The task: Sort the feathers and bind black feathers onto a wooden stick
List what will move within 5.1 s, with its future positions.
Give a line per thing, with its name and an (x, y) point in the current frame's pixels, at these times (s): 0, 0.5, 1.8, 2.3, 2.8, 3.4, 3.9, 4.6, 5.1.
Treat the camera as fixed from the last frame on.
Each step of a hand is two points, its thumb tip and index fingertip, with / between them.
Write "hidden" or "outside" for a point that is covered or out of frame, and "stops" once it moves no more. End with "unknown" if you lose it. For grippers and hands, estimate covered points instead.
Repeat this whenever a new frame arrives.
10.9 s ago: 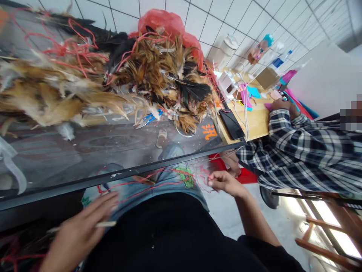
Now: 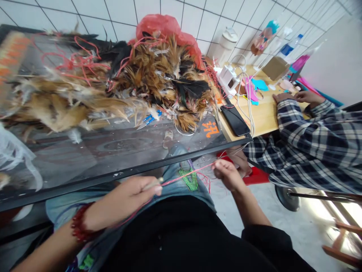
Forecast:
red string: (189, 174) (182, 178) (148, 122) (116, 145) (121, 127) (147, 139) (125, 138) (128, 141) (120, 143)
wooden stick: (148, 186) (113, 194) (65, 154) hidden hidden (118, 134) (109, 130) (108, 134) (103, 137)
bunch of long black feathers: (118, 58) (118, 58) (118, 58) (118, 58) (118, 58) (118, 58) (111, 54) (94, 31) (90, 34)
small black feather: hidden hidden hidden hidden hidden hidden hidden (61, 38) (64, 55)
left hand: (163, 188)/(154, 201) (137, 181)/(136, 193) (88, 121)/(80, 123) unknown
right hand: (215, 165)/(212, 172) (222, 177)/(222, 180) (170, 126)/(169, 131) (163, 151)/(163, 156) (128, 132)/(130, 136) (122, 102)/(121, 101) (107, 65)/(112, 70) (79, 66)/(107, 78) (75, 63)/(97, 74)

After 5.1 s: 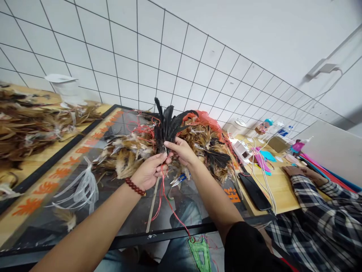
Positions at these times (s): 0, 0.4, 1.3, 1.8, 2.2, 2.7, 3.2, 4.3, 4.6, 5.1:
red string: (166, 198) (169, 199) (171, 198) (171, 203) (173, 202) (170, 205) (169, 208) (174, 211) (175, 212) (174, 214)
wooden stick: (156, 190) (156, 188) (157, 186) (160, 186) (160, 180) (159, 185) (163, 184) (167, 187) stops
bunch of long black feathers: (171, 125) (179, 116) (195, 128) (193, 134) (193, 132) (190, 132) (150, 121) (154, 128) (154, 131) (168, 127)
left hand: (170, 154)/(171, 157) (166, 153)/(172, 155) (167, 155)/(168, 154) (170, 158)/(166, 159) (157, 150)/(162, 154) (172, 160)/(171, 160) (167, 153)/(167, 153) (169, 156)/(170, 157) (172, 157)/(172, 158) (175, 160)/(175, 163)
right hand: (164, 143)/(167, 144) (164, 135)/(169, 139) (173, 139)/(182, 145) (171, 144)/(176, 152) (181, 145)/(182, 152) (175, 146)/(172, 155) (169, 156)/(171, 157) (169, 167)/(173, 169) (170, 165)/(174, 168) (172, 172)/(172, 161)

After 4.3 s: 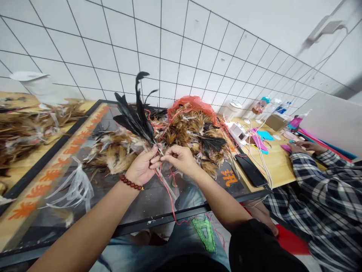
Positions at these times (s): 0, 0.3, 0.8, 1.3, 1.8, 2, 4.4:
bunch of long black feathers: (137, 119) (137, 121) (153, 116) (178, 122) (177, 122) (176, 120) (149, 124)
left hand: (160, 146)/(160, 147) (163, 147)/(163, 148) (166, 149)/(166, 152) (169, 154)/(169, 157) (172, 156)/(169, 159) (171, 156)/(170, 159) (166, 153)/(163, 153)
right hand: (160, 157)/(165, 159) (162, 155)/(167, 157) (163, 161)/(163, 150) (165, 146)/(168, 150) (163, 147)/(166, 149) (163, 146)/(169, 152) (95, 171)/(90, 178)

